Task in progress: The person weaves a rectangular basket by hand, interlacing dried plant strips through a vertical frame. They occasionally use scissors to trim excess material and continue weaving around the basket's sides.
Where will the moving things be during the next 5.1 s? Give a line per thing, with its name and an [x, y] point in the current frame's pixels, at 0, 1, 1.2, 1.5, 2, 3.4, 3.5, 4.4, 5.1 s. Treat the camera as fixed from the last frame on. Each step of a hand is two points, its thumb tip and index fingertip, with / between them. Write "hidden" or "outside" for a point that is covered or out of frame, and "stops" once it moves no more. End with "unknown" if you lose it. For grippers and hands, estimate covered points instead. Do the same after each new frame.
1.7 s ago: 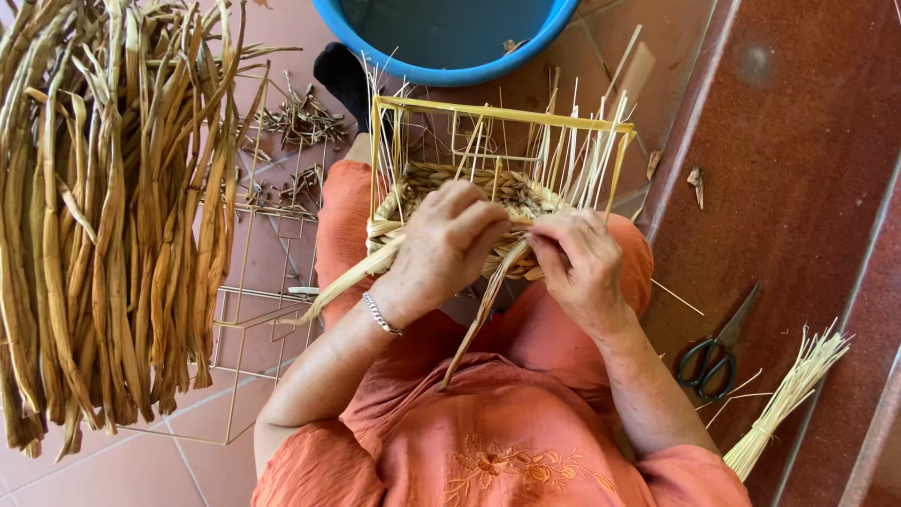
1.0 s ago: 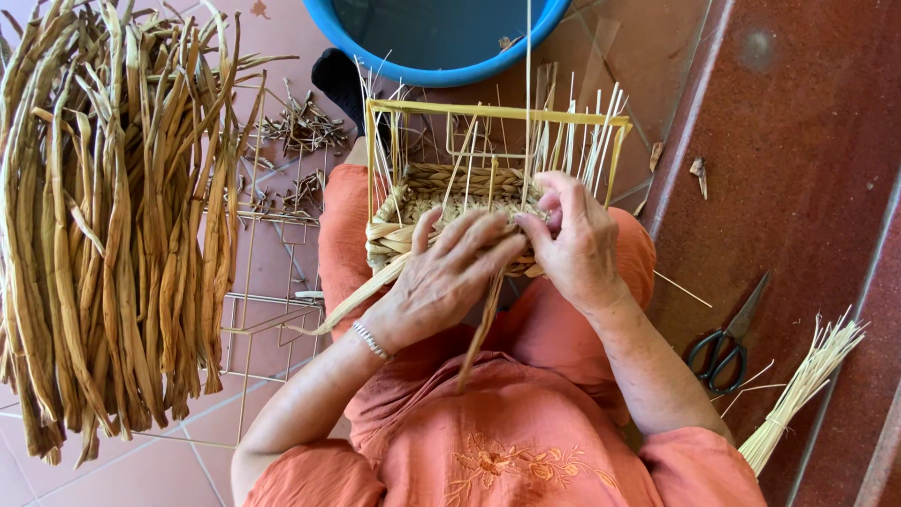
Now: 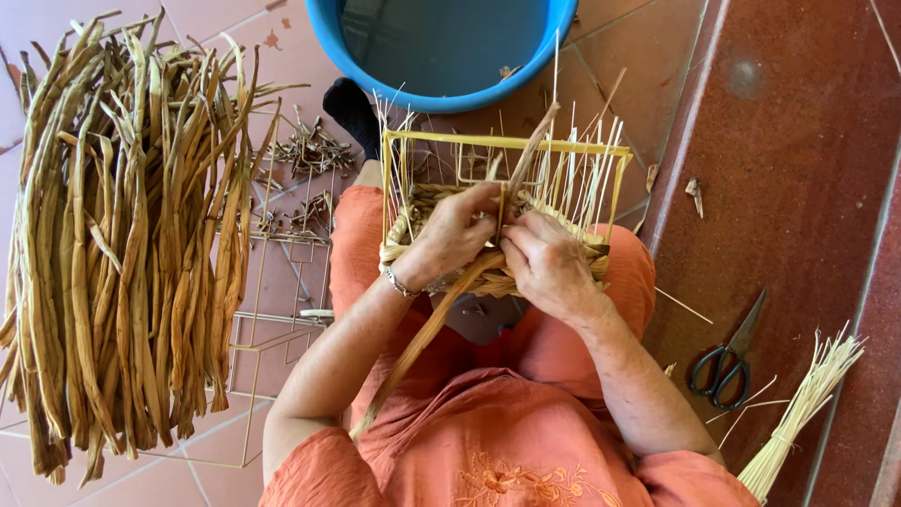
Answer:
long pale dried plant strip: [422, 335] [421, 337] [419, 342] [429, 346] [407, 289] [391, 367] [383, 364] [353, 326] [464, 388]
short brown dried plant strip: [524, 162] [423, 218] [433, 222] [399, 239] [403, 225] [375, 213] [374, 212] [381, 219] [368, 226]
left hand: [495, 219]/[509, 186] [416, 238]/[427, 247] [416, 237]/[429, 257] [385, 235]/[405, 243] [415, 297]/[425, 276] [468, 248]/[468, 220] [473, 254]/[467, 224] [488, 218]/[474, 220] [465, 233]/[465, 225]
right hand: [507, 242]/[505, 233] [496, 235]/[503, 221] [477, 236]/[499, 221] [483, 230]/[502, 211] [493, 260]/[477, 229] [492, 251]/[488, 230] [495, 249]/[491, 229] [499, 240]/[498, 223] [504, 249]/[498, 239]

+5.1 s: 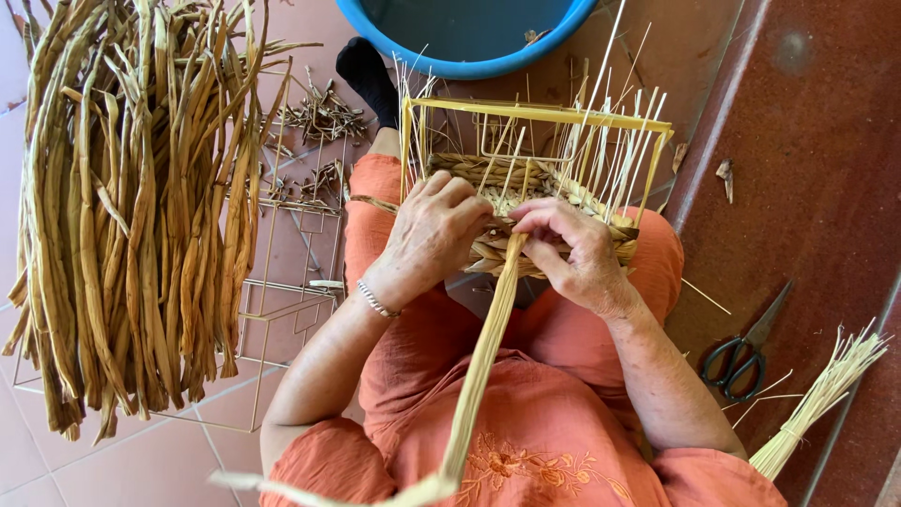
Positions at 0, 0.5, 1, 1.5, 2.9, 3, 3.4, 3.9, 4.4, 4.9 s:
long pale dried plant strip: [476, 380] [375, 318] [332, 239] [334, 205] [345, 299] [337, 298] [338, 289] [312, 294] [350, 300] [317, 310]
short brown dried plant strip: [383, 206] [385, 227] [418, 257] [451, 286] [470, 316] [467, 314] [476, 301] [447, 233] [457, 242] [440, 259]
left hand: [486, 219]/[486, 211] [493, 201]/[496, 191] [475, 221]/[484, 223] [445, 225]/[447, 208] [441, 275]/[404, 278] [440, 273]/[407, 277] [458, 341]/[439, 290] [415, 266]/[395, 220] [475, 249]/[475, 251] [419, 269]/[404, 253]
right hand: [526, 239]/[521, 228] [512, 237]/[513, 226] [518, 227]/[523, 213] [496, 240]/[508, 231] [541, 250]/[545, 231] [514, 248]/[518, 233] [506, 225]/[495, 221] [494, 255]/[485, 241] [504, 246]/[501, 235] [478, 256]/[474, 247]

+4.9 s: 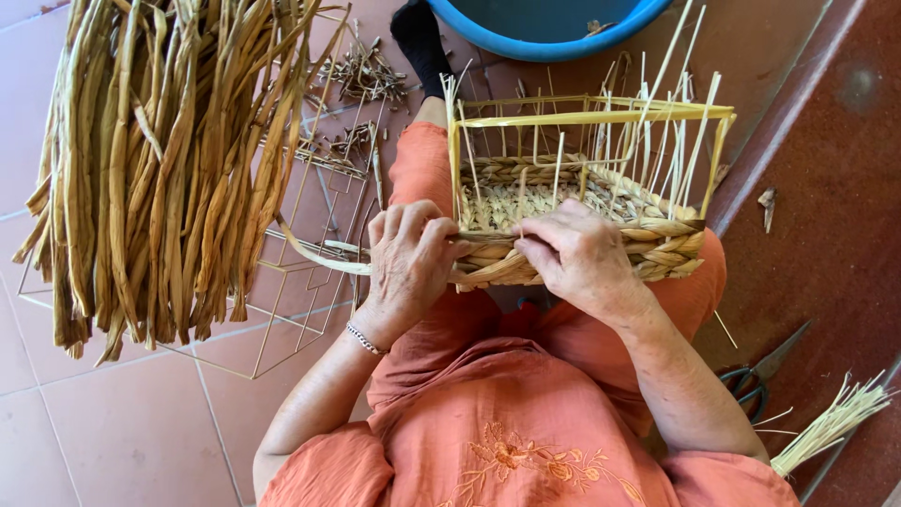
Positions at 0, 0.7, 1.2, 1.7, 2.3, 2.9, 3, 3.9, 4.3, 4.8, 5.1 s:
long pale dried plant strip: [355, 268] [396, 269] [396, 269] [396, 269] [347, 263] [358, 262] [358, 259] [350, 214] [344, 171] [310, 228] [318, 253]
short brown dried plant strip: [486, 235] [481, 235] [460, 236] [460, 236] hidden hidden hidden hidden hidden hidden hidden
long cream and tan dried plant strip: hidden hidden [286, 148] [362, 185] [323, 222] [340, 211] [340, 210] [362, 232] [363, 270] [331, 265] [328, 264]
left hand: [462, 242]/[452, 222] [272, 222]/[267, 217] [301, 200]/[308, 199] [389, 225]/[368, 223] [488, 238]/[484, 225] [491, 249]/[511, 225] [484, 257]/[496, 230] [487, 217]/[472, 193] [478, 260]/[496, 255] [444, 246]/[433, 241] [431, 238]/[427, 225]
right hand: [525, 238]/[523, 229] [547, 225]/[558, 224] [562, 216]/[569, 213] [500, 270]/[501, 264] [524, 228]/[527, 222] [521, 222]/[523, 216] [522, 214]/[527, 204] [521, 249]/[514, 234] [515, 228]/[510, 217] [498, 225]/[508, 231] [502, 219]/[508, 220]

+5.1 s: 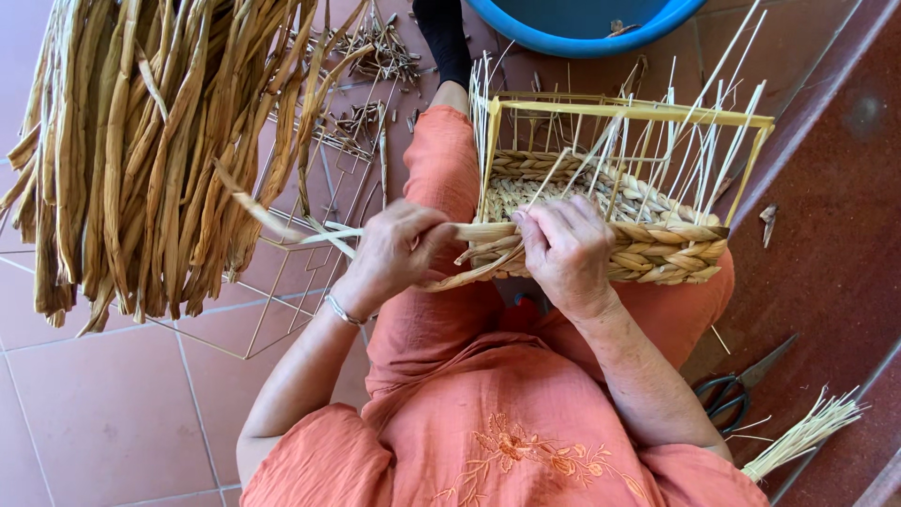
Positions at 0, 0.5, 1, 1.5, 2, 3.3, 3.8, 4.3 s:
long pale dried plant strip: [331, 235] [312, 257] [350, 279] [351, 297] [384, 306] [442, 280] [433, 297] [428, 302]
long cream and tan dried plant strip: [342, 248] [311, 233] [384, 88] [357, 112] [394, 124] [513, 118] [393, 210] [328, 254]
left hand: [447, 229]/[444, 215] [405, 267]/[384, 256] [484, 218]/[495, 204] [481, 214]/[497, 209] [466, 222]/[466, 200] [445, 202]/[443, 185] [368, 229]/[362, 229] [261, 248]/[302, 252]
right hand: [521, 215]/[528, 216] [502, 270]/[502, 231] [511, 214]/[523, 204] [467, 250]/[488, 237] [496, 194]/[515, 138] [738, 218]/[742, 208] [531, 260]/[530, 242] [495, 242]/[495, 221]

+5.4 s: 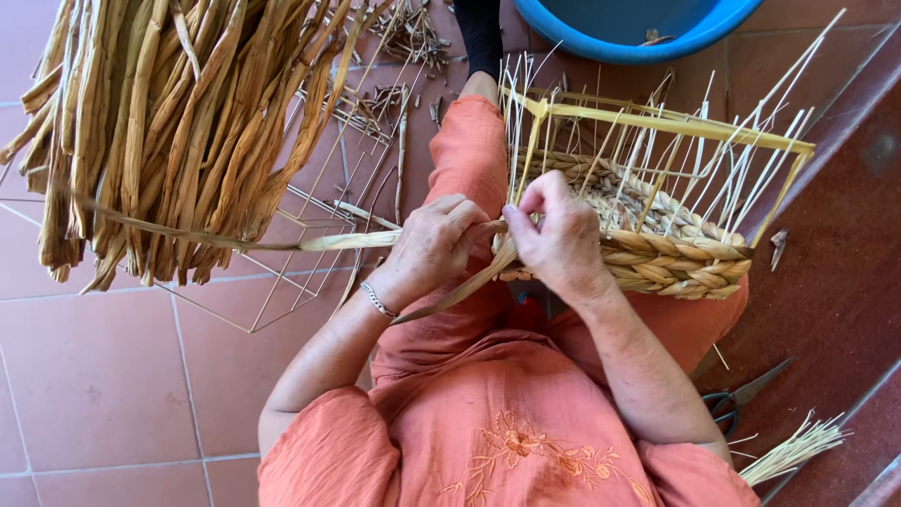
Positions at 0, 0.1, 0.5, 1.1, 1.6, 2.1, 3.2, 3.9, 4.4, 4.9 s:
rectangular woven basket on wire frame: [641, 204] [637, 205] [627, 202] [649, 166] [603, 162] [559, 176] [578, 179] [560, 172] [572, 172] [569, 172]
long pale dried plant strip: [453, 297] [464, 290] [312, 223] [490, 100] [616, 84] [564, 144] [603, 221] [500, 198] [524, 170] [605, 181]
long cream and tan dried plant strip: [317, 244] [320, 248] [283, 253] [389, 216] [467, 177] [502, 192] [543, 186] [484, 199] [506, 176] [530, 151]
left hand: [493, 232]/[484, 224] [487, 234]/[480, 218] [452, 240]/[459, 224] [460, 229]/[460, 210] [460, 165]/[439, 129] [550, 267]/[549, 255] [647, 251]/[659, 223] [593, 244]/[586, 237] [622, 237]/[645, 223] [639, 199]/[641, 212]
right hand: [506, 209]/[529, 204] [506, 210]/[527, 204] [518, 211]/[526, 201] [614, 162]/[630, 166] [758, 200]/[776, 192] [690, 227]/[687, 212] [679, 237]/[677, 234] [658, 222]/[653, 215] stops

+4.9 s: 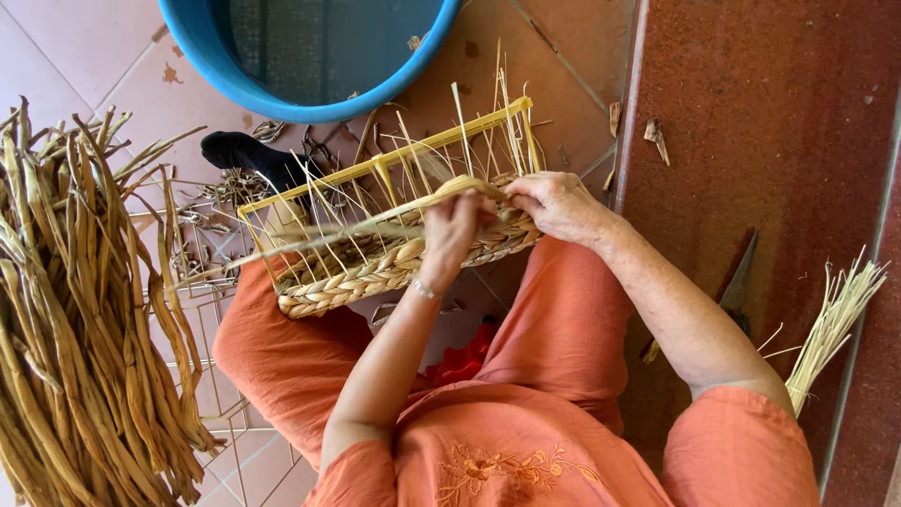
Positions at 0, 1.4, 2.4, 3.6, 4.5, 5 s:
long pale dried plant strip: [458, 186] [333, 258] [320, 315] [368, 228] [330, 295] [298, 287]
long cream and tan dried plant strip: [352, 231] [442, 222] [350, 248] [359, 257] [448, 262] [428, 225]
left hand: [472, 196]/[487, 202] [401, 228]/[402, 223] [450, 244]/[442, 210] [472, 191]/[457, 177] [414, 273]/[413, 248] [407, 233]/[409, 213]
right hand: [512, 201]/[506, 198] [501, 226]/[486, 206] [489, 219]/[487, 217] [484, 218]/[473, 206] [464, 205]/[470, 201] [466, 228]/[458, 215]

